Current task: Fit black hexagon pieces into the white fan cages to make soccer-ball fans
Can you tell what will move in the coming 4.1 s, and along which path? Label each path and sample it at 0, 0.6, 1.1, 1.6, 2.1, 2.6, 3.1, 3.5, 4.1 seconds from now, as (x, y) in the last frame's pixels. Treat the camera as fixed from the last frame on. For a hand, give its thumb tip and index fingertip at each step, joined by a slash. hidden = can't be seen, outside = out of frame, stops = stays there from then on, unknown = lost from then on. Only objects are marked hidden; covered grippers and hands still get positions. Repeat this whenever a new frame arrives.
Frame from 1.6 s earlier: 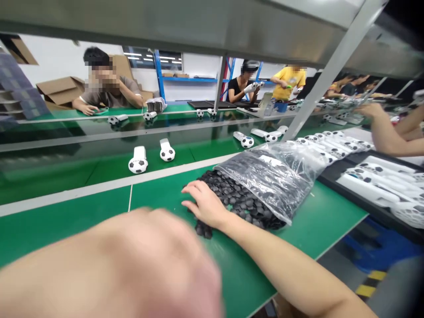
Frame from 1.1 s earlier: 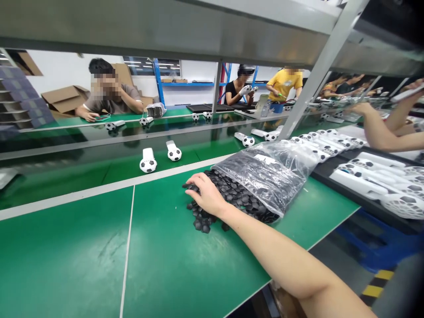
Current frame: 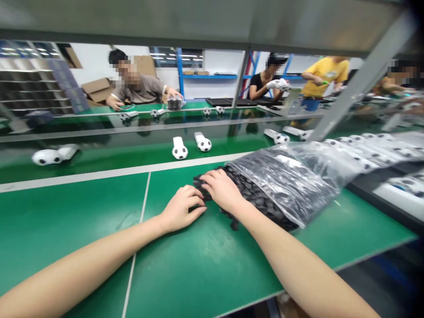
white soccer-ball fan: (54, 155) (54, 155) (81, 150) (106, 177) (124, 193) (133, 194) (170, 205) stops
left hand: (205, 208)/(206, 208) (124, 174)/(121, 166) (88, 157)/(85, 153) (115, 188)/(112, 175) (134, 196)/(134, 188) (150, 189)/(138, 189) (186, 219)/(181, 188) (186, 214)/(182, 190) (187, 214)/(182, 194)
right hand: (205, 185)/(202, 180) (207, 194)/(203, 196) (207, 193)/(203, 192) (208, 193)/(206, 190) (196, 201)/(196, 199) (198, 195)/(196, 195) (183, 212)/(179, 214) (180, 213)/(182, 195) (180, 213)/(179, 191)

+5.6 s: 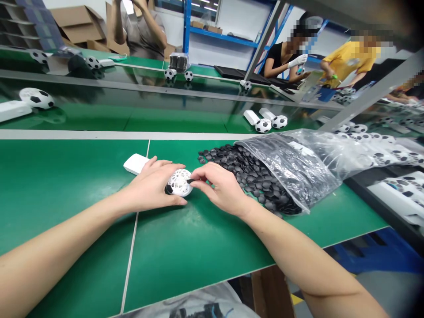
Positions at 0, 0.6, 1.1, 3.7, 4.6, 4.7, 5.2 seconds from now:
black hexagon piece: (189, 181) (183, 190) (182, 193) hidden hidden hidden hidden
black hexagon piece: hidden hidden hidden (192, 184) (184, 189) (184, 188) (179, 187)
right hand: (193, 183)/(187, 182) (184, 190)/(184, 168) (192, 177)/(190, 169) (196, 183)/(190, 186) (185, 190)/(189, 189) (184, 190)/(189, 188) (212, 168)/(212, 169)

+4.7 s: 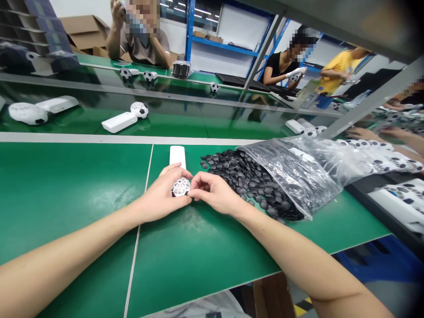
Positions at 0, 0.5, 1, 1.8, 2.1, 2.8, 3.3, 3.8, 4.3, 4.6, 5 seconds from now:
white soccer-ball fan: (180, 178) (183, 176) (181, 175) (183, 184) (183, 185) (142, 101) (179, 121) stops
white soccer-ball fan: (40, 110) (40, 110) (40, 110) (40, 110) (40, 110) (40, 110) (122, 104) (128, 132) (178, 184) (185, 184) (184, 187)
black hexagon piece: (188, 193) (183, 192) (178, 192) hidden hidden hidden hidden hidden hidden hidden hidden
left hand: (189, 198)/(193, 182) (184, 195)/(186, 177) (187, 196)/(184, 178) (181, 202)/(188, 186) (183, 199)/(186, 187) (149, 133)/(143, 123) (130, 113)/(124, 109) (137, 141)/(125, 133) (177, 205)/(177, 178) (196, 197)/(177, 177) (190, 203)/(187, 168)
right hand: (188, 195)/(192, 193) (214, 173)/(215, 174) (211, 180)/(209, 181) (186, 195)/(184, 198) (182, 195)/(190, 191) (207, 182)/(207, 173) (216, 175)/(214, 177) (220, 172)/(216, 174) (219, 170)/(215, 171) (218, 171)/(215, 170) (198, 187)/(196, 187)

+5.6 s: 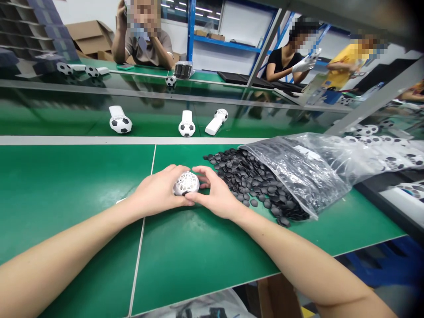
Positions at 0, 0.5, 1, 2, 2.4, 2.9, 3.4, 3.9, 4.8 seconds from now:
black hexagon piece: (185, 194) (185, 194) (185, 191) (176, 186) (177, 186) (176, 187) (175, 187) hidden hidden
left hand: (194, 201)/(191, 173) (195, 200)/(191, 176) (195, 197)/(189, 175) (167, 180)/(195, 171) (180, 193)/(194, 167) (196, 193)/(192, 171) (195, 190)/(192, 172) (191, 200)/(194, 175) (186, 197)/(195, 175)
right hand: (187, 197)/(192, 175) (187, 197)/(189, 175) (187, 194)/(189, 174) (212, 173)/(203, 173) (203, 177)/(200, 178) (190, 189)/(191, 174) (189, 187)/(188, 170) (222, 162)/(222, 164) (197, 185)/(195, 184)

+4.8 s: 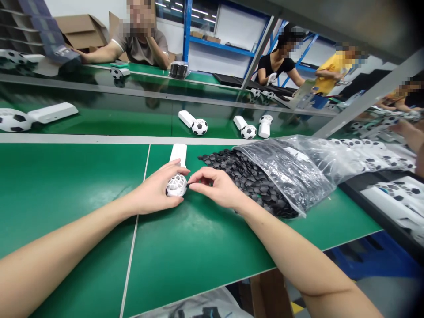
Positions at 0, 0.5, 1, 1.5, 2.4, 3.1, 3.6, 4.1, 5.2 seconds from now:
white soccer-ball fan: (177, 177) (178, 177) (174, 174) (175, 175) (182, 180) (183, 181) (183, 182) (184, 180) (160, 128)
black hexagon piece: (188, 185) (180, 192) (180, 189) (181, 192) hidden hidden hidden hidden hidden
black hexagon piece: hidden hidden hidden hidden (196, 176) (184, 190) (185, 189) (188, 187) hidden
left hand: (180, 197)/(189, 175) (186, 196)/(191, 177) (184, 193)/(189, 174) (184, 194)/(190, 170) (178, 198)/(188, 177) (186, 197)/(188, 179) (185, 194)/(188, 179) (178, 203)/(188, 179) outside
right hand: (192, 185)/(189, 184) (183, 193)/(185, 192) (180, 190)/(186, 189) (201, 167)/(201, 163) (200, 177)/(194, 174) (187, 190)/(186, 192) (186, 188)/(191, 189) (211, 163)/(214, 162) unknown

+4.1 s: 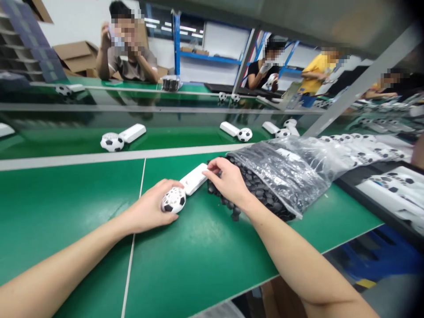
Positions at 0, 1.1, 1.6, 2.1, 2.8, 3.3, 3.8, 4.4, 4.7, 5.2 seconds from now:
white soccer-ball fan: (181, 193) (155, 143) stops
white soccer-ball fan: hidden outside hidden hidden (174, 196) (175, 197) (165, 191) (166, 191) (169, 190) (171, 194)
black hexagon piece: hidden hidden (200, 166) (192, 182) (181, 202) (181, 200) (163, 200) (163, 200) (167, 196) (167, 202)
left hand: (173, 219)/(182, 193) outside unknown

